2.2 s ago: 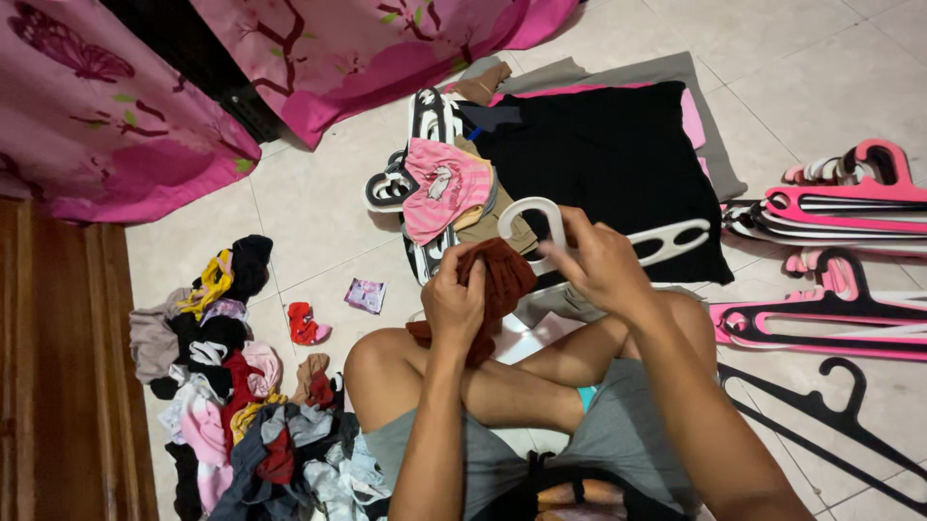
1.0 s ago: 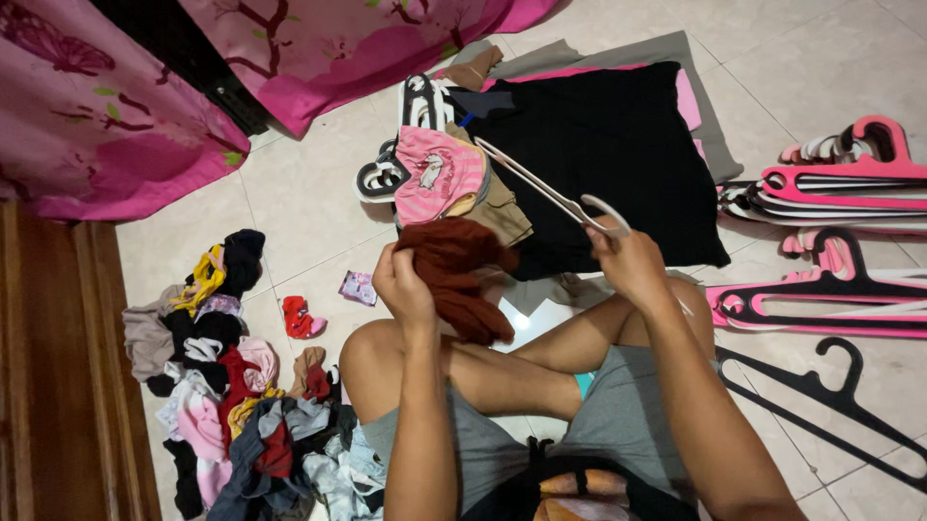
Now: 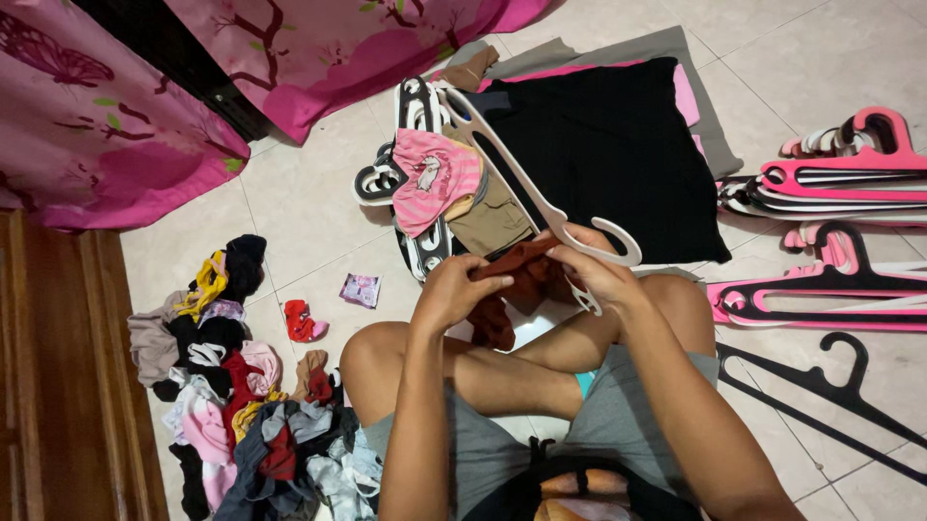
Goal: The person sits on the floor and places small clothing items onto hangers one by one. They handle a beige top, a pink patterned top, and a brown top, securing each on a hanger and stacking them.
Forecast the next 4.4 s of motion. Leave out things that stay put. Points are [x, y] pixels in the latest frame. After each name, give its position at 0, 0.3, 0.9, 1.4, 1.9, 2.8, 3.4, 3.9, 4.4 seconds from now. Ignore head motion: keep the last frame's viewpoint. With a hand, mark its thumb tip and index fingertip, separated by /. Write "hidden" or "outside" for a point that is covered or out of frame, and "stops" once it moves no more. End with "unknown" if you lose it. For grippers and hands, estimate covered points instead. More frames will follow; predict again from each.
white plastic hanger: [545, 211] [539, 219] [561, 207] [522, 229] [486, 250] [491, 276] [508, 278] [507, 301] [486, 324]
small rust-brown garment: [514, 282] [518, 288] [521, 277] [504, 282] [490, 286] [485, 274] [499, 281] [509, 296] [519, 311]
left hand: [508, 283]/[492, 277] [521, 283]/[496, 266] [505, 267]/[495, 244] [482, 244]/[484, 245] [466, 238]/[473, 234] [456, 251]/[473, 236] [472, 248]/[483, 241] [467, 264]/[480, 253] [473, 272]/[489, 238]
right hand: [548, 251]/[538, 243] [541, 265]/[535, 248] [556, 236]/[549, 230] [545, 250]/[535, 237] [516, 287]/[500, 252] [513, 281]/[511, 269] [525, 262]/[524, 256] [533, 247]/[525, 246] [515, 259]/[519, 260]

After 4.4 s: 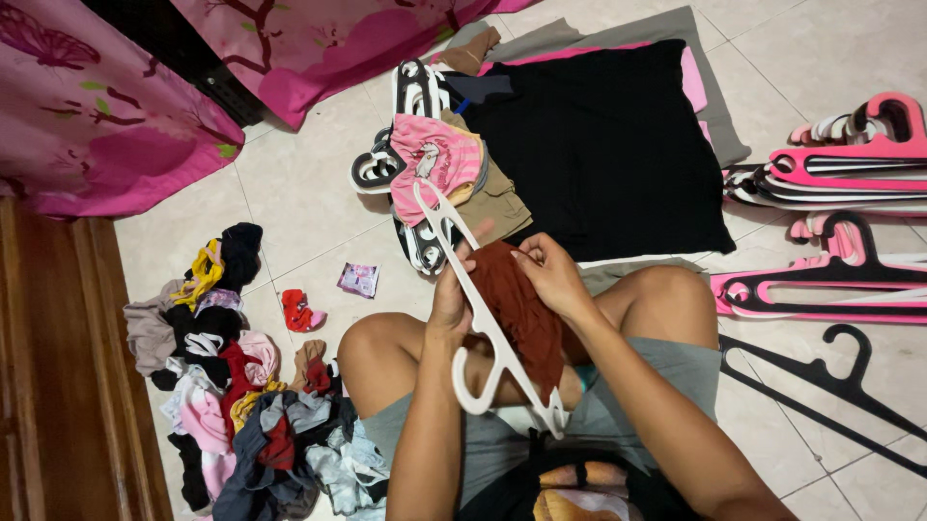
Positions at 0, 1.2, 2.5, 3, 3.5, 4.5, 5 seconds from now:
white plastic hanger: [485, 321] [455, 318] [518, 246] [521, 253] [533, 241] [528, 217] [527, 224]
small rust-brown garment: [519, 307] [503, 276] [500, 278] [501, 283] [508, 290] [507, 285] [508, 279]
left hand: [471, 267]/[488, 233] [423, 251]/[440, 230] [476, 253]/[454, 207] [472, 253]/[461, 219] [468, 266]/[469, 247] [454, 254]/[465, 252] [461, 259]/[470, 251]
right hand: [515, 254]/[519, 254] [562, 243]/[555, 250] [540, 267]/[531, 268] [547, 272]/[539, 291] [562, 258]/[552, 269] [568, 261]/[568, 252] [575, 252]/[578, 241]

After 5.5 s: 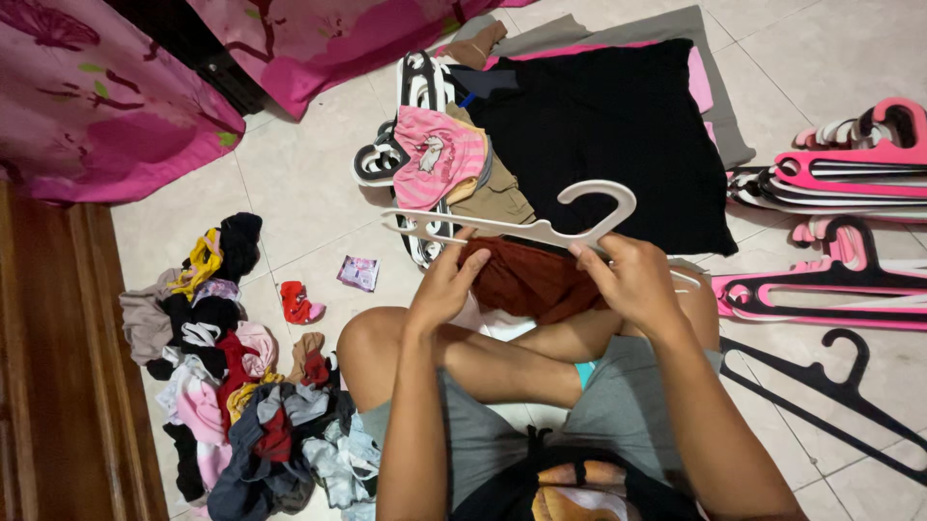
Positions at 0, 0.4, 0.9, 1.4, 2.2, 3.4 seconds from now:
white plastic hanger: [558, 239] [563, 230] [563, 231] [567, 225] [611, 169] [530, 212]
small rust-brown garment: [533, 278] [534, 269] [534, 271] [528, 271] [549, 245] [516, 207]
left hand: [485, 254]/[475, 228] [486, 251]/[468, 253] [490, 276]/[476, 273] [475, 257]/[461, 223] [504, 289]/[512, 283] [517, 266]/[519, 234]
right hand: [573, 248]/[581, 251] [580, 241]/[591, 248] [582, 243]/[590, 246] [583, 238]/[592, 245] [631, 193]/[626, 206] [547, 246]/[535, 233]

